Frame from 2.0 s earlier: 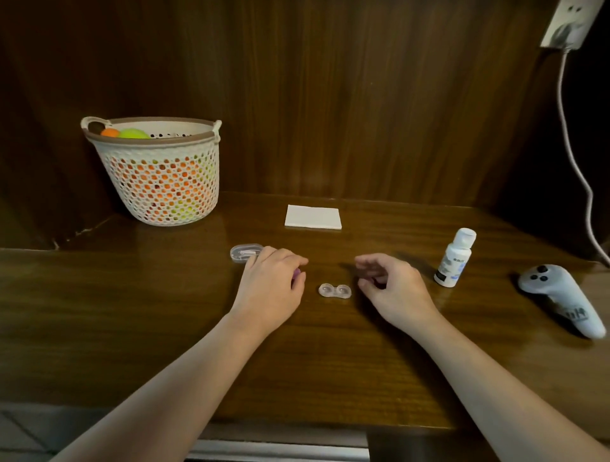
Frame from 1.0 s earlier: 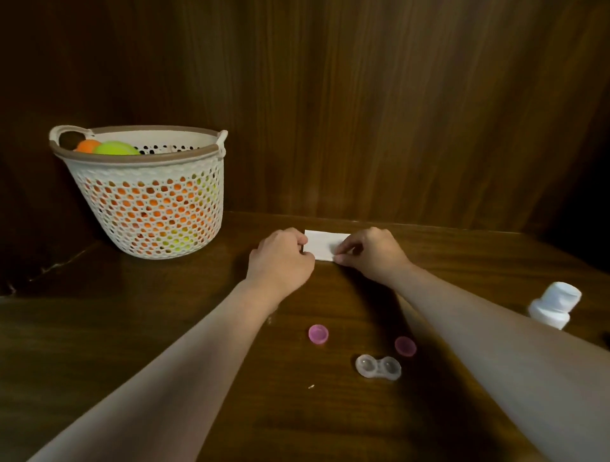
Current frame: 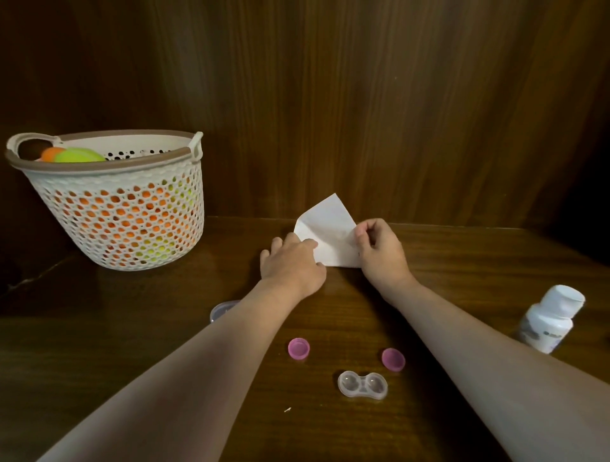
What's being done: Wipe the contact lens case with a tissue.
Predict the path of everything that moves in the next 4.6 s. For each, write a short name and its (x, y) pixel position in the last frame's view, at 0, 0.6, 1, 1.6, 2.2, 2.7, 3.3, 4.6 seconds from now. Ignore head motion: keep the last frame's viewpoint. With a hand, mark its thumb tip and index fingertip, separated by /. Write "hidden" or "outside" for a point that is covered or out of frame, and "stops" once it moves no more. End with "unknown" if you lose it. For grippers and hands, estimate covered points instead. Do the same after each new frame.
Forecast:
white tissue: (329, 227) (344, 221) (348, 221) (404, 198) (389, 252) (372, 404) outside (390, 271)
clear contact lens case: (362, 385) (362, 385) (362, 385) (362, 385) (362, 385) hidden hidden (348, 274)
left hand: (322, 258)/(315, 239) (318, 259)/(312, 236) (325, 253)/(310, 224) (322, 226)/(291, 191) (393, 306)/(277, 224) (347, 364)/(346, 347) (377, 427)/(394, 369) (346, 276)/(340, 262)
right hand: (358, 227)/(355, 230) (377, 199)/(374, 200) (379, 196)/(383, 193) (459, 173)/(452, 170) (488, 224)/(488, 208) (507, 297)/(499, 316) outside/(386, 387) (392, 241)/(403, 223)

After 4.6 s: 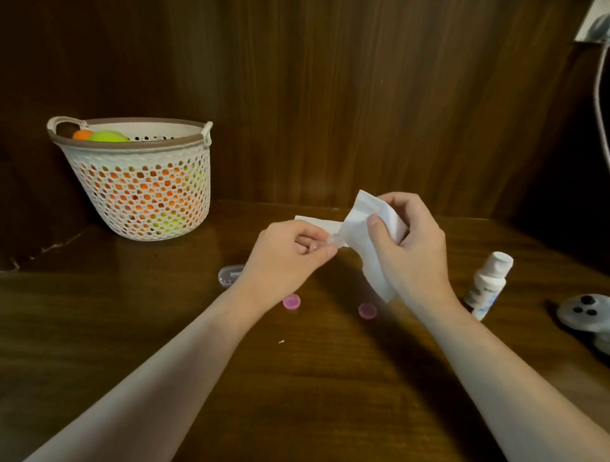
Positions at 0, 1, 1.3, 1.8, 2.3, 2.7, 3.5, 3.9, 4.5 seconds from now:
white tissue: (367, 238) (345, 254) (342, 269) (351, 282) (348, 273) (349, 283) (332, 244) (327, 242) (322, 234)
clear contact lens case: (334, 241) (315, 240) (323, 249) (330, 253) (330, 249) (334, 252) (323, 236) hidden hidden
left hand: (332, 242)/(328, 232) (318, 245)/(312, 225) (326, 258)/(325, 233) (331, 260)/(333, 236) (321, 250)/(328, 239) (322, 254)/(331, 242) (319, 246)/(323, 225) (315, 246)/(318, 225) (313, 245)/(316, 224)
right hand: (369, 214)/(378, 199) (328, 248)/(320, 238) (329, 247)/(342, 238) (336, 251)/(338, 251) (338, 246)/(340, 238) (340, 245)/(340, 238) (335, 234)/(334, 223) (319, 246)/(329, 220) (317, 260)/(323, 214)

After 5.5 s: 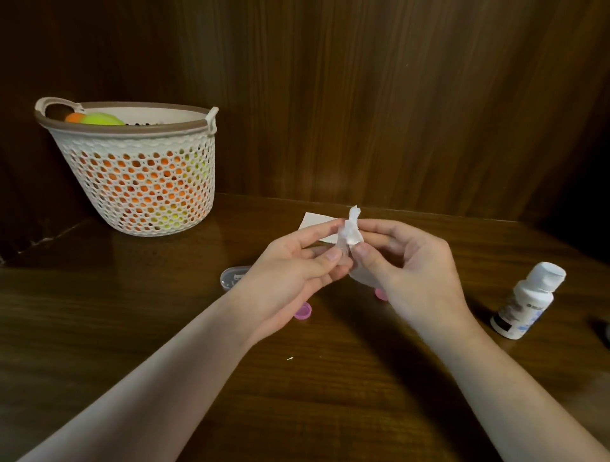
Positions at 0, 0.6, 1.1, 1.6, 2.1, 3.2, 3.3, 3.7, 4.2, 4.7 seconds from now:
white tissue: (355, 243) (357, 264) (344, 255) (350, 256) (352, 274) (350, 272) (347, 274) (351, 273) (350, 278) (353, 287)
clear contact lens case: (343, 248) (328, 232) (322, 231) (322, 231) (324, 230) (323, 229) (323, 229) (325, 231) (327, 235) (330, 238)
left hand: (342, 260)/(346, 225) (333, 238)/(324, 206) (326, 239)/(320, 210) (324, 238)/(320, 210) (327, 242)/(325, 215) (327, 236)/(323, 209) (329, 236)/(325, 209) (331, 237)/(326, 210) (333, 241)/(327, 215) (336, 245)/(334, 221)
right hand: (353, 244)/(354, 220) (368, 241)/(368, 220) (335, 254)/(338, 226) (333, 260)/(336, 221) (334, 253)/(343, 222) (362, 243)/(371, 218) (361, 241)/(367, 222) (372, 225)/(368, 221) (360, 240)/(363, 237) (366, 242)/(368, 238)

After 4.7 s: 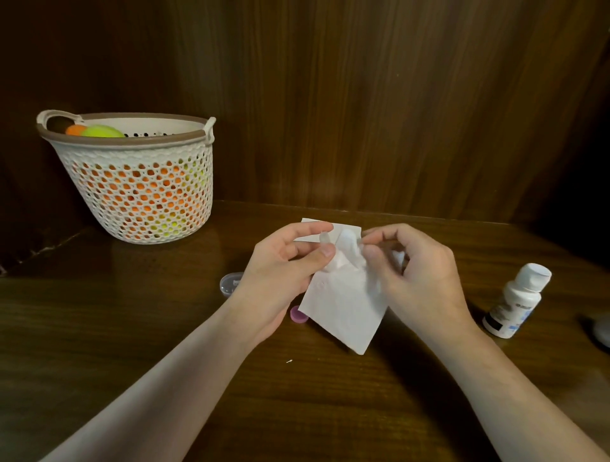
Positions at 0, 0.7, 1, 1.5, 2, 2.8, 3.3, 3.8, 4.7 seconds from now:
white tissue: (350, 291) (390, 239) (368, 235) (367, 252) (364, 255) (364, 252) (366, 252) (367, 253) (336, 224)
clear contact lens case: (327, 243) (324, 240) (339, 246) (343, 253) (341, 258) (337, 249) (338, 254) hidden hidden
left hand: (332, 250)/(330, 227) (326, 239)/(323, 212) (336, 247)/(338, 222) (333, 247)/(339, 235) (334, 249)/(338, 237) (333, 235)/(339, 242) (333, 234)/(340, 252) (336, 238)/(341, 257) (317, 232)/(322, 230)
right hand: (361, 247)/(363, 243) (399, 220)/(406, 215) (368, 226)/(375, 218) (354, 236)/(355, 223) (359, 235)/(352, 221) (342, 245)/(349, 222) (348, 251)/(351, 220) (344, 250)/(350, 222) (342, 266)/(322, 230)

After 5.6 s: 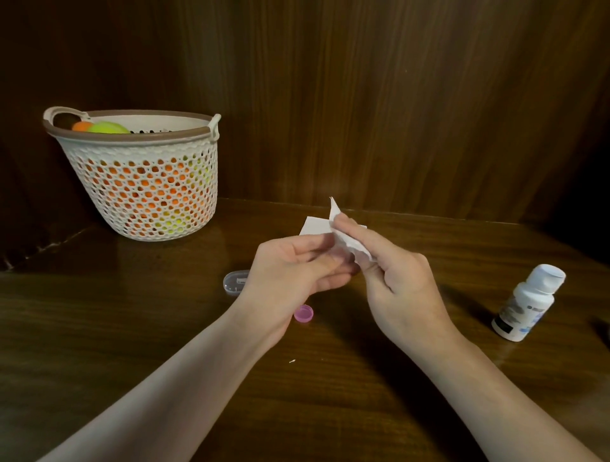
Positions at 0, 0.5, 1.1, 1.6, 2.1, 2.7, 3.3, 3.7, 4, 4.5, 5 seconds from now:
white tissue: (347, 236) (361, 234) (328, 230) (332, 238) (354, 248) (357, 256) (409, 234) (408, 236) (405, 233) (394, 240) (369, 250)
clear contact lens case: hidden (339, 248) hidden hidden (326, 252) (322, 245) (347, 268) (346, 285) (345, 287) (337, 289) (337, 289)
pink lens case cap: (303, 313) (303, 313) (303, 313) (303, 313) (303, 313) (303, 313) hidden hidden hidden hidden (335, 264)
left hand: (343, 255)/(344, 233) (346, 254)/(343, 228) (306, 240)/(311, 238) (305, 234)/(314, 226) (329, 243)/(333, 230) (322, 240)/(322, 217) (336, 268)/(346, 246) (333, 277)/(336, 275) (340, 279)/(345, 260) (313, 315)/(312, 305) (343, 268)/(340, 243)
right hand: (357, 256)/(337, 217) (374, 238)/(359, 204) (336, 273)/(311, 227) (341, 261)/(323, 218) (364, 236)/(348, 225) (358, 242)/(339, 238) (443, 225)/(431, 212) (442, 227)/(434, 213) (441, 226)/(434, 212) (430, 228)/(424, 215) (388, 230)/(392, 219)

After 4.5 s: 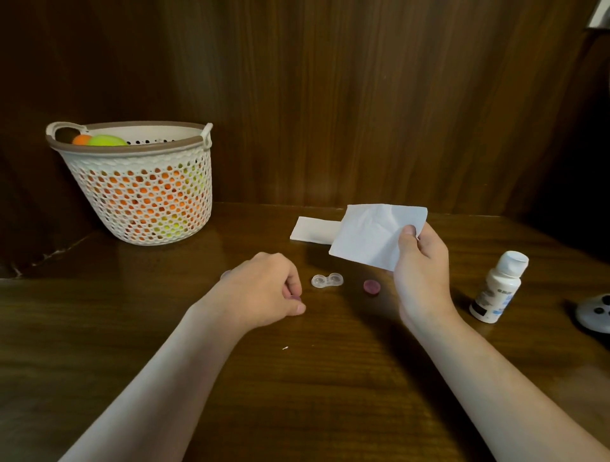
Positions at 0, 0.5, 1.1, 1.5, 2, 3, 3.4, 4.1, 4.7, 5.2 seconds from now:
white tissue: (377, 235) (353, 244) (339, 259) (338, 257) (330, 267) (334, 257) (353, 240) (331, 254) (326, 252) (347, 257)
pink lens case cap: hidden (322, 258) (320, 240) hidden hidden hidden (322, 243) hidden hidden hidden
left hand: (304, 307)/(304, 298) (330, 262)/(327, 239) (327, 245)/(310, 210) (318, 239)/(318, 218) (320, 242)/(319, 219) (324, 241)/(329, 225) (317, 235)/(319, 217) (319, 241)/(317, 220) (319, 241)/(319, 224) (323, 236)/(334, 229)
right hand: (410, 223)/(404, 211) (370, 226)/(372, 215) (338, 244)/(328, 244) (326, 252)/(324, 245) (328, 256)/(329, 267) (334, 248)/(333, 254) (360, 227)/(359, 213) (343, 233)/(323, 234) (328, 257)/(321, 225) (336, 245)/(335, 235)

